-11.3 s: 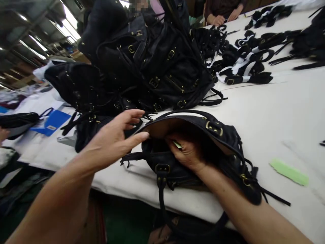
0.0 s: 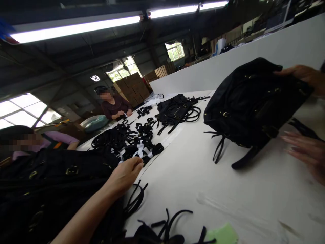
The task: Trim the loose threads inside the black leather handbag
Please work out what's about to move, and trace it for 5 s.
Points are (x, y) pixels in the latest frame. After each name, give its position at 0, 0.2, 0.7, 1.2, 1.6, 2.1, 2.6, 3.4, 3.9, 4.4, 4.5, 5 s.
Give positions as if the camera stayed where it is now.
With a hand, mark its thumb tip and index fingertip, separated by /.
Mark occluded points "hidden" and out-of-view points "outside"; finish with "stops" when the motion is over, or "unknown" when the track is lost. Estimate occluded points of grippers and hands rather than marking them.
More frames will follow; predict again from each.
black leather handbag with tan lining: (157, 237) (157, 237) (157, 237) (157, 237) (157, 237) outside outside stops
bundled black strap with white wrap: (138, 155) (143, 151) (137, 153) hidden outside outside outside outside outside outside outside outside
left hand: (141, 165)/(143, 166) (150, 160)/(148, 155) (142, 161)/(139, 162) outside outside outside outside unknown
right hand: (253, 210)/(245, 230) (313, 172)/(310, 198) (282, 169)/(272, 177) outside unknown

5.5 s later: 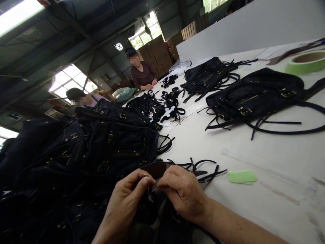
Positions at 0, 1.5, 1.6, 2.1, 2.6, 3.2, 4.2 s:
black leather handbag with tan lining: (157, 217) (157, 217) (157, 217) (157, 217) (157, 217) (157, 227) (162, 236)
bundled black strap with white wrap: (151, 202) (159, 204) (159, 204) (159, 204) hidden hidden hidden
thin clear plastic tag fastener: (154, 186) (149, 179) (152, 180) (160, 189) (120, 207) hidden hidden
left hand: (152, 175)/(153, 185) (131, 181)/(123, 179) (136, 184)/(131, 181) (157, 190)/(152, 188) (117, 212)/(114, 200) (133, 213)/(131, 202) (135, 213)/(135, 210)
right hand: (161, 185)/(158, 191) (174, 169)/(174, 173) (170, 173)/(170, 173) (161, 189)/(160, 186) (124, 208)/(128, 210) (138, 195)/(139, 195) (144, 204)/(145, 204)

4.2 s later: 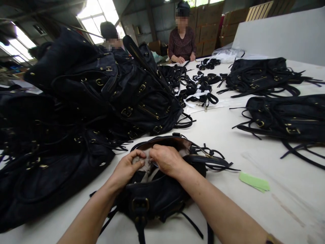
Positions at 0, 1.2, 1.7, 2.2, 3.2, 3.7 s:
black leather handbag with tan lining: (157, 186) hidden hidden (167, 183) (160, 190) (162, 187)
right hand: (153, 157)/(153, 158) outside unknown

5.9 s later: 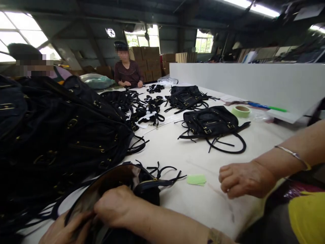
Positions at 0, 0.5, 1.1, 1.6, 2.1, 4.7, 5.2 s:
black leather handbag with tan lining: (117, 200) (117, 203) outside outside outside (81, 234) (81, 234)
right hand: (98, 221)/(103, 219) (93, 221)/(104, 210) (100, 220)/(101, 219) (100, 218)/(104, 217) (101, 215)/(102, 219) (99, 208)/(102, 212) (87, 221)/(91, 221)

